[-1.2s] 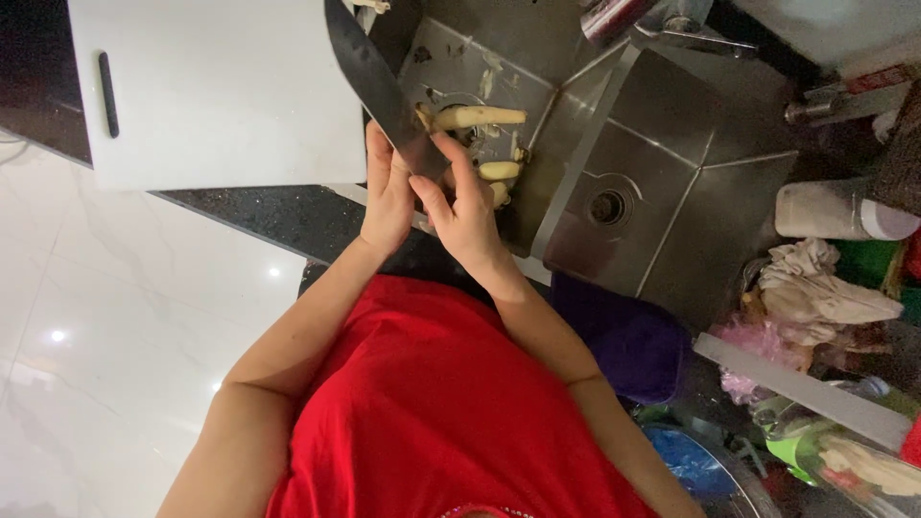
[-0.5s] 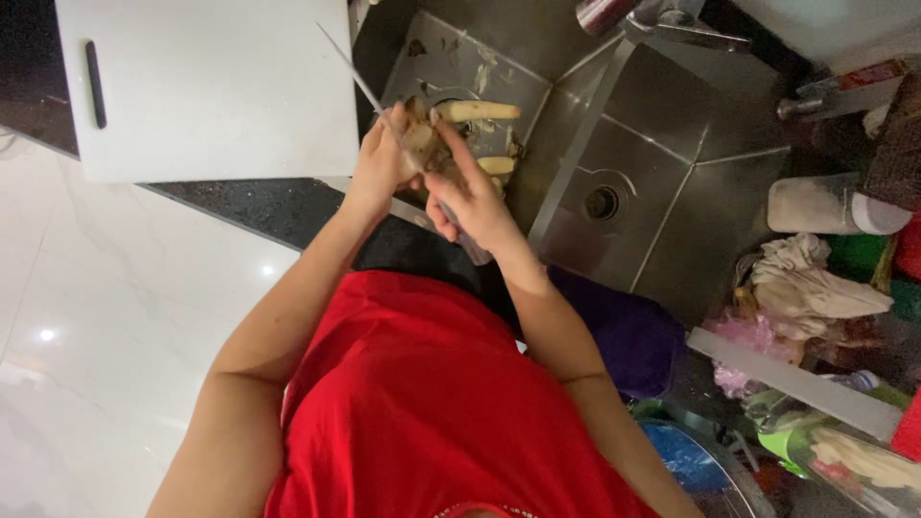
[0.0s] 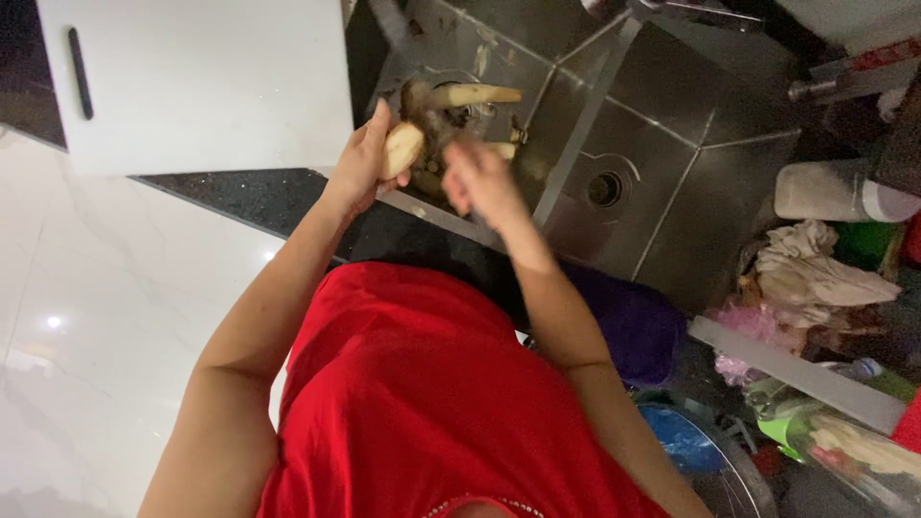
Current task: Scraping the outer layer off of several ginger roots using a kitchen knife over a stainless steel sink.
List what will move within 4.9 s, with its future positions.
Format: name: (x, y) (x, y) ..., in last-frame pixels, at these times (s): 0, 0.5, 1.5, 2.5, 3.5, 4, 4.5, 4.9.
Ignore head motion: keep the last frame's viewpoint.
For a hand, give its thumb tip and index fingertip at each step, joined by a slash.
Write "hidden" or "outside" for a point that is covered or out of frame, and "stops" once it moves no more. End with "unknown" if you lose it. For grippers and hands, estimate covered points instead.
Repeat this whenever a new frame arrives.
large kitchen knife: (436, 118) (443, 116) (444, 120) (433, 120) (447, 116) (440, 125) (393, 142) (408, 126)
right hand: (455, 148)/(449, 134) (458, 147)/(456, 139) (458, 148)/(448, 134) (448, 150)/(438, 134) (460, 151)/(448, 155) (451, 151)/(442, 135) (414, 178)/(418, 134) (434, 160)/(426, 169)

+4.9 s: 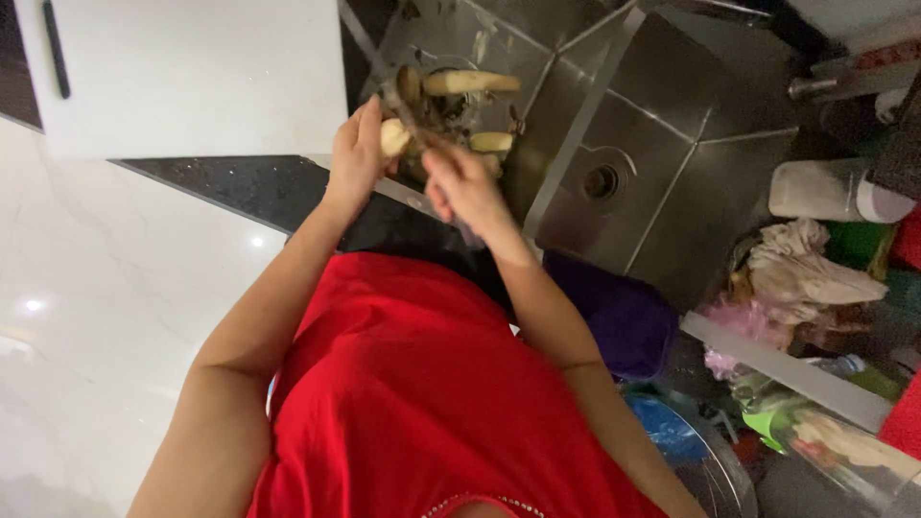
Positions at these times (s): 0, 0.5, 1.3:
large kitchen knife: (407, 118) (440, 108) (397, 129)
right hand: (433, 154)/(425, 163) (447, 134)/(434, 124) (420, 163)/(420, 116)

